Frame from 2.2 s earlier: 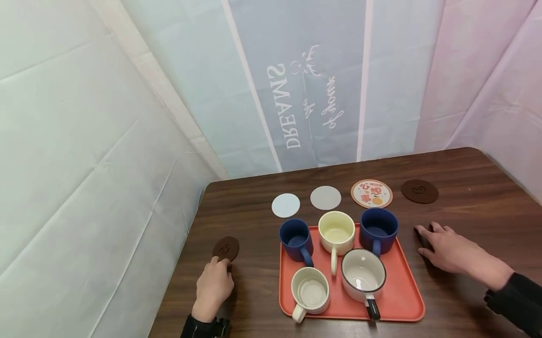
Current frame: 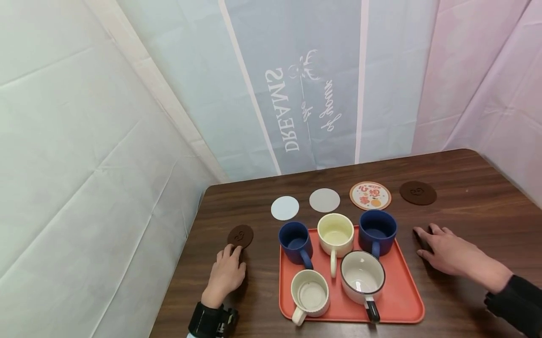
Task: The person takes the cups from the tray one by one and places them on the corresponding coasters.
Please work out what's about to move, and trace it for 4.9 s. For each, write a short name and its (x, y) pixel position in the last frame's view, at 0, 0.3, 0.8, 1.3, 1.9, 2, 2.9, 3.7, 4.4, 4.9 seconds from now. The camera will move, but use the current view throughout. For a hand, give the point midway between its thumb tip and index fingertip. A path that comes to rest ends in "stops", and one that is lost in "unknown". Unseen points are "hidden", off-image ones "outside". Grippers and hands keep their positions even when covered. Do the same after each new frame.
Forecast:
small dark brown coaster: (240, 237) (243, 233) (250, 225) (252, 222) (252, 217) stops
left hand: (245, 256) (247, 253) (252, 244) (257, 241) (257, 237) (258, 236) (260, 238) (285, 259) (285, 264) (285, 265)
right hand: (426, 244) (426, 245) (426, 245) (426, 245) (426, 245) (426, 245) (427, 245) (386, 260) (382, 260) (392, 259)

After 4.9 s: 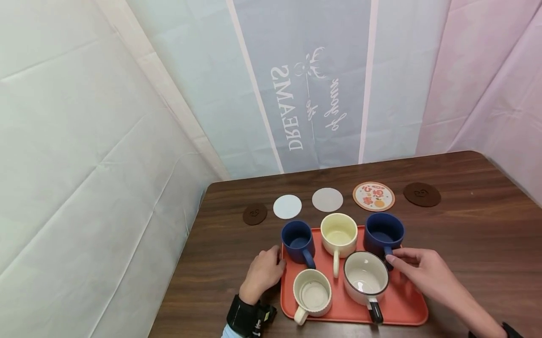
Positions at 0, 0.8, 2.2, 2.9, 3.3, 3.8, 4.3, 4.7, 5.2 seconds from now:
large dark blue mug: (384, 234) (384, 234) (379, 216) (374, 201) (374, 197) (378, 193) (387, 191) (397, 188) (409, 184)
right hand: (396, 260) (397, 262) (394, 237) (388, 220) (388, 215) (394, 210) (401, 208) (411, 203) (421, 197)

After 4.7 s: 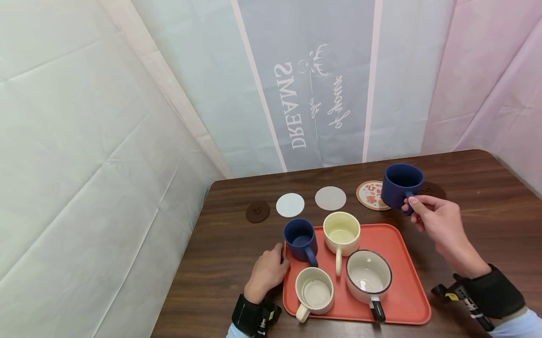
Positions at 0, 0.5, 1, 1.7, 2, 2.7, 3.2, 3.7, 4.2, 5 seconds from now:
large dark blue mug: (401, 186) (413, 182) (418, 180) (428, 178) (432, 180) stops
right hand: (415, 201) (425, 195) (430, 192) (442, 189) (445, 190) (446, 191) (446, 193) (446, 192) (453, 203) (407, 317)

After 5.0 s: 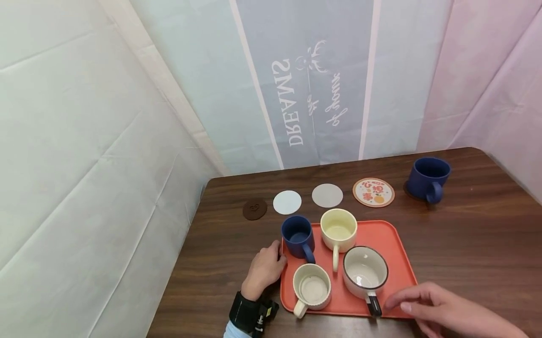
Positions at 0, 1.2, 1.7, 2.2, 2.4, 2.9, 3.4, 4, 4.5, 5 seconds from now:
white mug with black rim and handle: (365, 272) (369, 275) (370, 275) (371, 272) (374, 271) (378, 259) (378, 246) (380, 227) (380, 216) (374, 205)
right hand: (403, 311) (396, 317) (397, 317) (400, 311) (402, 305) (405, 294) (402, 277) (399, 254) (397, 243) (390, 230)

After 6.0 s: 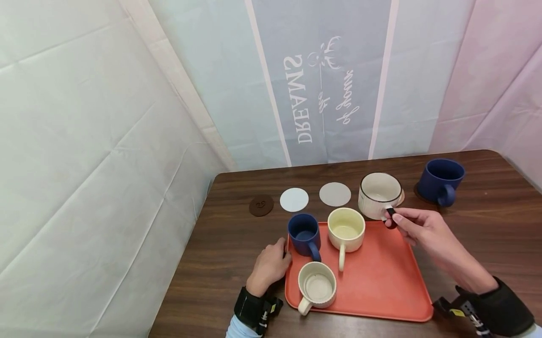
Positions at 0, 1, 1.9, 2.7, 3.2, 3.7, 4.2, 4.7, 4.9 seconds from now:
white mug with black rim and handle: (379, 195) (382, 189) (384, 183) stops
right hand: (395, 219) (396, 210) (395, 198) (395, 197) (396, 196) (395, 196) (396, 196) (398, 208) (376, 240)

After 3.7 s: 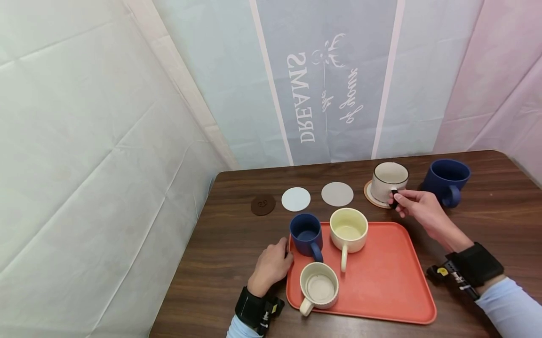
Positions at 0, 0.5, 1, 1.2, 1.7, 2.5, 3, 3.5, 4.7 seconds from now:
pale yellow mug: (349, 229) (349, 229) (349, 229) (349, 229) (349, 229) (349, 231) (349, 235) (350, 234) (350, 218)
right hand: (399, 197) (400, 197) (402, 209) (379, 241) (356, 270) (358, 268) (365, 267) (364, 266) (365, 248)

